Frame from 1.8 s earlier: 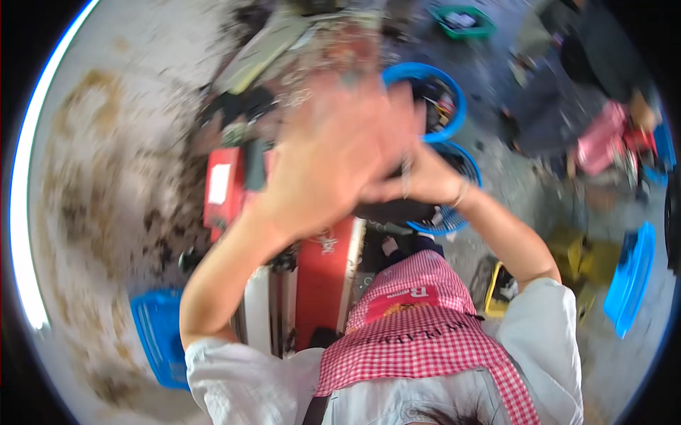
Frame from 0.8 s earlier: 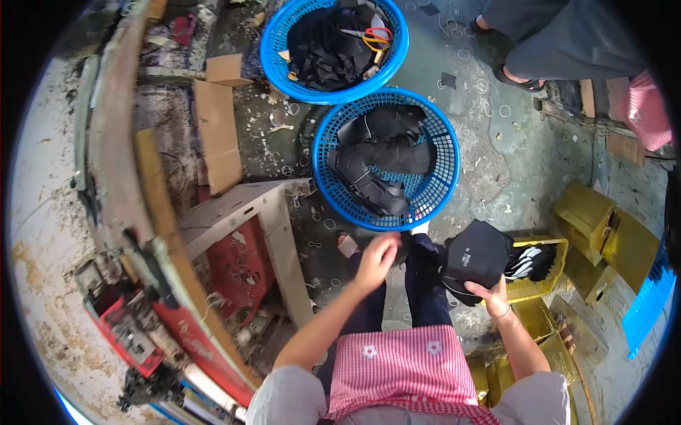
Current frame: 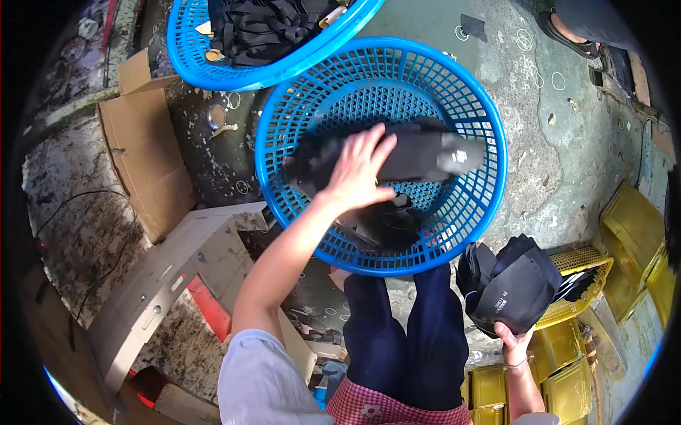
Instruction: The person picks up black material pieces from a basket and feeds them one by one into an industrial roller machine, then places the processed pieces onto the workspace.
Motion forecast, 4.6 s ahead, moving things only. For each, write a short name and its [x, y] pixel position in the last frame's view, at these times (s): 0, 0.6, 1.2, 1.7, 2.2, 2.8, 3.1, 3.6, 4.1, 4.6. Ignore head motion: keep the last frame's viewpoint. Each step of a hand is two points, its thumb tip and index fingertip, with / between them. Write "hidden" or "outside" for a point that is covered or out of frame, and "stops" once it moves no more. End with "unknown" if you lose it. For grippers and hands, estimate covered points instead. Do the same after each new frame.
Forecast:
bundle of black pieces: [509, 289] [507, 278] [490, 274] [415, 175] stops
stack of black pieces with white logos: [399, 154] [419, 190] [422, 194] outside hidden hidden hidden hidden hidden outside
left hand: [389, 187]/[394, 140] [404, 207]/[393, 176] [399, 219]/[394, 178] [288, 408]/[276, 350] unknown
right hand: [493, 327]/[518, 296] [494, 313]/[517, 285] [486, 306]/[497, 280] [379, 388]/[365, 361] unknown

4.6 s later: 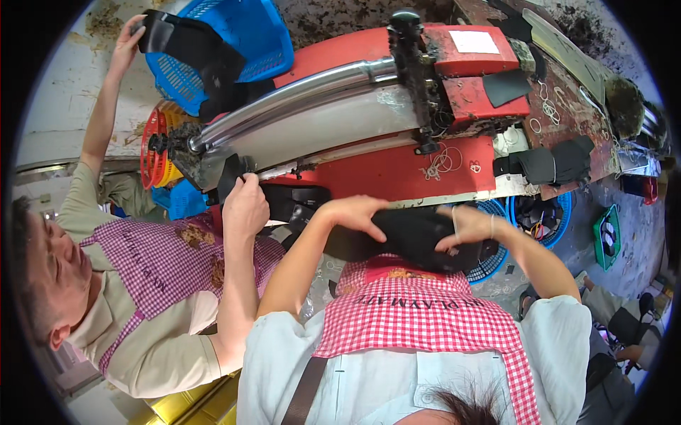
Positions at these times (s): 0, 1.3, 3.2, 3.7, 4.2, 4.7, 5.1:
stack of black pieces with white logos: [410, 236] [431, 173] stops
black material piece: hidden [360, 211] [332, 56] hidden hidden hidden hidden
black material piece: hidden hidden [329, 136] [290, 38] hidden hidden hidden
black material piece: hidden hidden hidden hidden [346, 150] [331, 102] [291, 18]
left hand: [384, 242]/[387, 213] [332, 67]/[340, 49] [318, 66]/[316, 63] outside [318, 63]/[323, 65] [304, 9]/[307, 0] outside
right hand: [440, 255]/[435, 227] [370, 201]/[365, 192] [357, 213]/[356, 200] [382, 194]/[377, 184] [355, 137]/[360, 120] [390, 195]/[389, 179] [390, 197]/[384, 187]

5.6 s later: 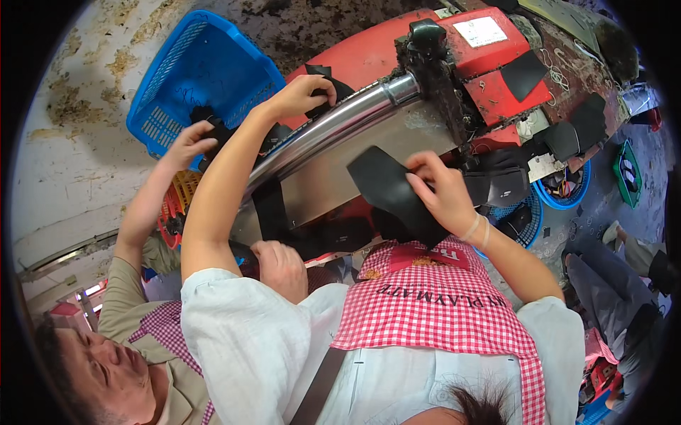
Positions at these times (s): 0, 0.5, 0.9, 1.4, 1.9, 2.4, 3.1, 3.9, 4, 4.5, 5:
black material piece: [396, 193] [355, 132] [295, 54] hidden hidden hidden hidden hidden hidden hidden hidden
black material piece: hidden hidden hidden [375, 175] [316, 88] hidden hidden hidden hidden hidden hidden
black material piece: hidden hidden hidden hidden hidden [384, 202] [319, 90] hidden hidden hidden hidden
black material piece: hidden hidden hidden hidden hidden hidden hidden [406, 221] [404, 216] [351, 167] [271, 46]
left hand: [324, 102]/[329, 101] [293, 47]/[284, 47] outside [326, 111]/[329, 103] [249, 16]/[239, 6] [299, 70]/[315, 68] [256, 22]/[248, 10] [310, 89]/[325, 85] [311, 100]/[323, 100] [313, 96]/[305, 86] outside
right hand: [407, 180]/[408, 165] [433, 205]/[430, 191] [428, 215]/[419, 203] [380, 190]/[385, 158] [423, 202]/[415, 189] [400, 197]/[398, 176] [424, 203]/[418, 190] [420, 218]/[420, 206] [408, 201]/[409, 187] [401, 238]/[394, 214] [426, 208]/[419, 197]

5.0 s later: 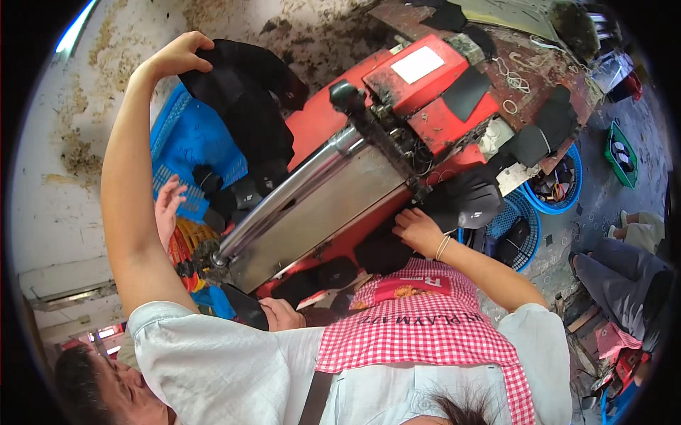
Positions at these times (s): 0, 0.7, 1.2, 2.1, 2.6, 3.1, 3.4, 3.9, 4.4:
black material piece: [247, 112] [446, 77] [450, 85] stops
black material piece: hidden hidden [342, 215] [246, 119] hidden hidden hidden hidden hidden
black material piece: hidden hidden hidden [375, 252] [338, 211] [266, 125] hidden hidden hidden
black material piece: hidden hidden hidden hidden hidden hidden [348, 229] [312, 188] [243, 126]
left hand: [205, 66]/[210, 44] [471, 130]/[481, 110] [311, 150]/[309, 157] [212, 87]/[216, 78] [290, 153]/[289, 146] [202, 74]/[200, 66] [278, 130]/[288, 123] [264, 115]/[258, 112] [196, 72]/[196, 63]
right hand: [406, 239]/[397, 230] [397, 251]/[395, 244] [346, 231]/[347, 218] [384, 244]/[382, 231] [387, 272]/[383, 255] [401, 244]/[400, 235] [349, 219]/[351, 201] [405, 240]/[400, 230] [375, 240]/[372, 224]

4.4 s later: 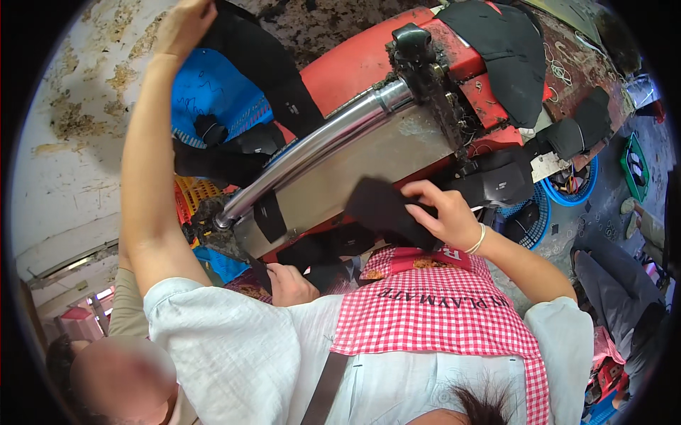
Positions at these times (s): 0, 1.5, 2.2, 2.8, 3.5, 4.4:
black material piece: hidden [368, 179] [282, 69] hidden hidden hidden
black material piece: hidden hidden hidden [371, 187] [268, 65] hidden
left hand: [215, 7]/outside [329, 117]/[333, 115] [220, 6]/outside [332, 112]/[330, 105] [201, 4]/outside [297, 77]/[297, 61]
right hand: [409, 211]/[407, 193] [381, 191]/[379, 174] [428, 209]/[423, 196] [386, 223]/[386, 210] [430, 204]/[428, 196] [440, 216]/[438, 212]

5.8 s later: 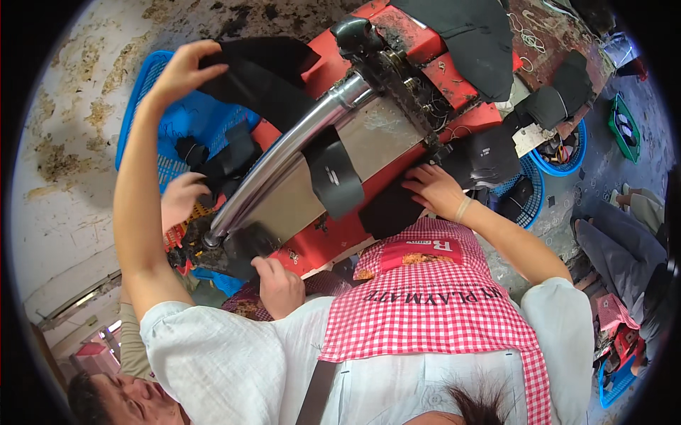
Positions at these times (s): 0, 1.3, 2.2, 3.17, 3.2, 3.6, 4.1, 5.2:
black material piece: hidden hidden [340, 186] [239, 73] [251, 64] hidden hidden hidden
black material piece: hidden hidden hidden [373, 220] [368, 211] [342, 182] [252, 74] [482, 40]
left hand: [223, 66]/[219, 53] [242, 90]/[236, 76] [282, 123]/[289, 121] [172, 48]/[180, 29] [196, 53]/[210, 36] [282, 125]/[280, 118] [190, 14]/outside [332, 51]/[323, 52]
right hand: [416, 198]/[410, 188] [427, 213]/[424, 205] [349, 181]/[348, 162] [396, 215]/[386, 203] [385, 211]/[380, 196] [363, 216]/[360, 193] [406, 192]/[396, 178] [378, 199]/[374, 185]

